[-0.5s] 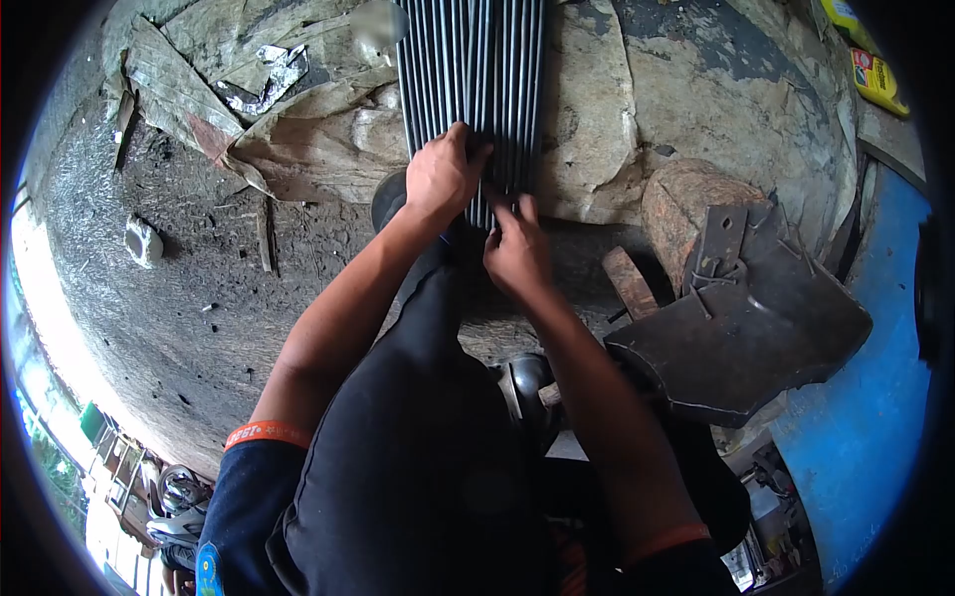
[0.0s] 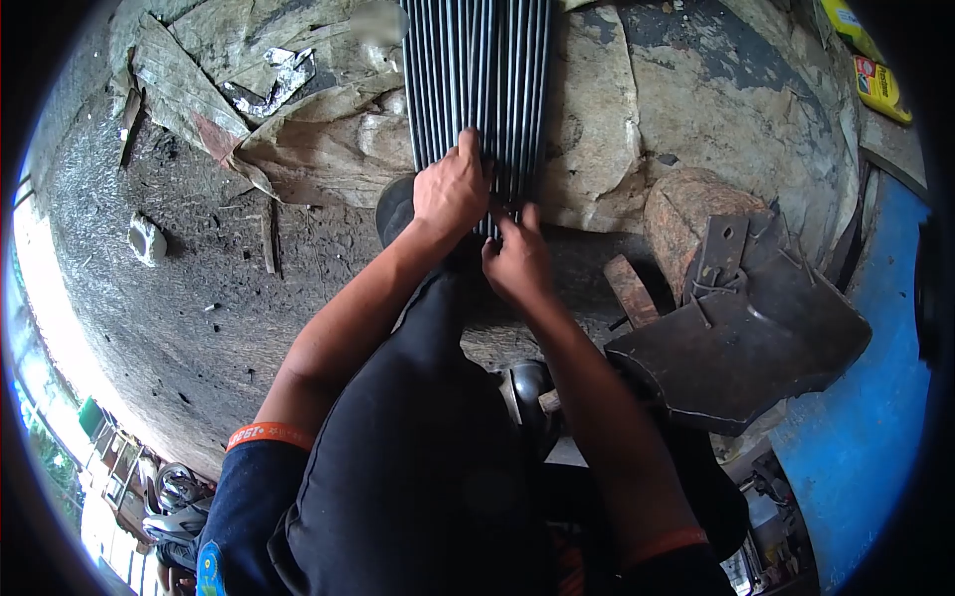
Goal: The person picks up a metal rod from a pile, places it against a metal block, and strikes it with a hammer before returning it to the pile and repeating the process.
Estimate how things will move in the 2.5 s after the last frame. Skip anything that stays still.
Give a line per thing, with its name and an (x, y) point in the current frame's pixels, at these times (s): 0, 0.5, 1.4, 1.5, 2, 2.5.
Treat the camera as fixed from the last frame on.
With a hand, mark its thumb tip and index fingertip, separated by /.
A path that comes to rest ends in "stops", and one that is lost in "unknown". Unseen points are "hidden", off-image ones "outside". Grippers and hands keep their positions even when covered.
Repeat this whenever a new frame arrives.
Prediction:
dark metal rod: hidden hidden hidden hidden (762, 306) (728, 252)
left hand: (491, 164)/(471, 153) (489, 170)/(477, 118) (666, 169)/(702, 144) (861, 282)/(868, 252) (813, 392)/(829, 362) (815, 392)/(824, 373)
right hand: (497, 241)/(492, 194) (494, 245)/(492, 203) (802, 304)/(823, 263) unknown

